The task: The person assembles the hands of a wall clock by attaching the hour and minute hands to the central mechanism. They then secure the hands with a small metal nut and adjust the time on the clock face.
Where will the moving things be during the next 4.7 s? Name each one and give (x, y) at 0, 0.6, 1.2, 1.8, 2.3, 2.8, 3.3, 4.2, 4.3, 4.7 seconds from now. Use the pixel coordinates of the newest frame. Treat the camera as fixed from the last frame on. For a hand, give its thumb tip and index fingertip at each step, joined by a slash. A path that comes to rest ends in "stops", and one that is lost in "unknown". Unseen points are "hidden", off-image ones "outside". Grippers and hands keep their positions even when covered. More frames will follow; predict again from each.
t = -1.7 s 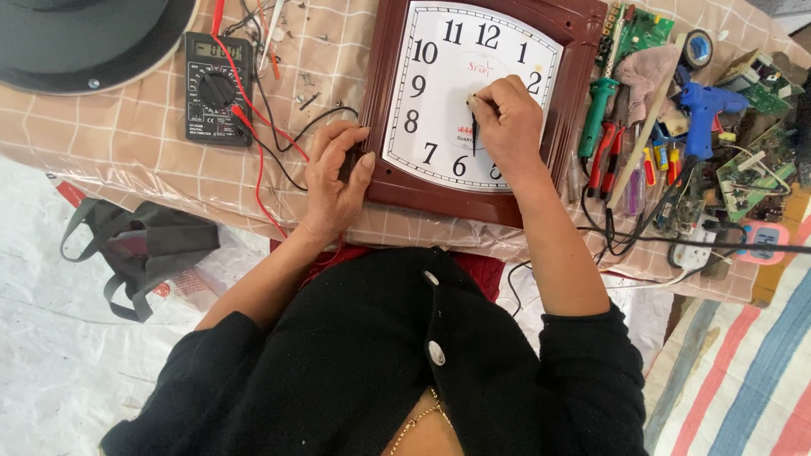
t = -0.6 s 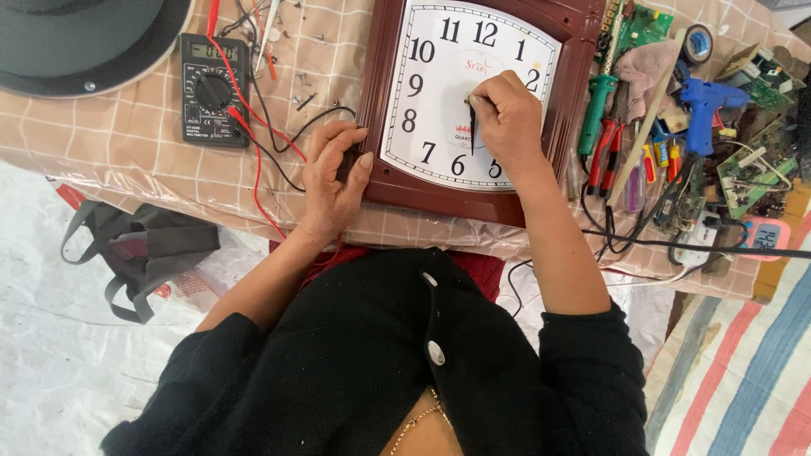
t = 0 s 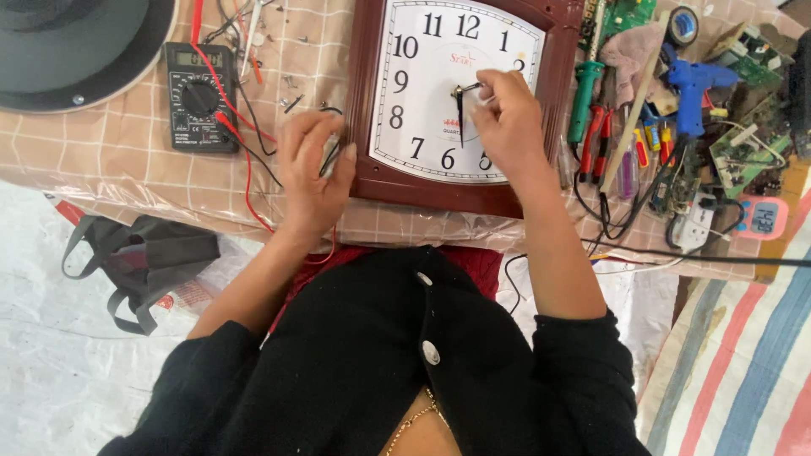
left hand: (350, 146)/(341, 121) (457, 75)/(460, 84) (472, 83)/(466, 88) (465, 83)/(455, 87) (469, 86)/(468, 94) (466, 85)/(465, 86) (465, 85)/(458, 92) (466, 81)/(469, 83) (465, 82)/(464, 87) (468, 87)/(461, 91)
right hand: (474, 106)/(474, 82) (457, 177)/(475, 150) (459, 182)/(476, 158) (534, 169)/(559, 143) (571, 165)/(580, 142) stops

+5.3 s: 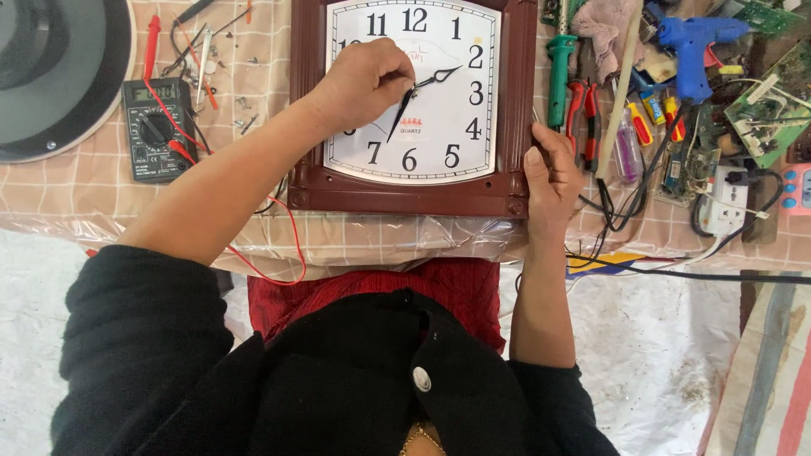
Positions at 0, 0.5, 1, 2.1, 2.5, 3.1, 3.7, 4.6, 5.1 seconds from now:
left hand: (406, 82)/(406, 90) (409, 86)/(402, 91) (406, 79)/(404, 86) (406, 85)/(405, 89) (410, 78)/(396, 81) (410, 84)/(402, 81) (407, 84)/(402, 80) (406, 79)/(397, 80) (390, 86)/(401, 84)

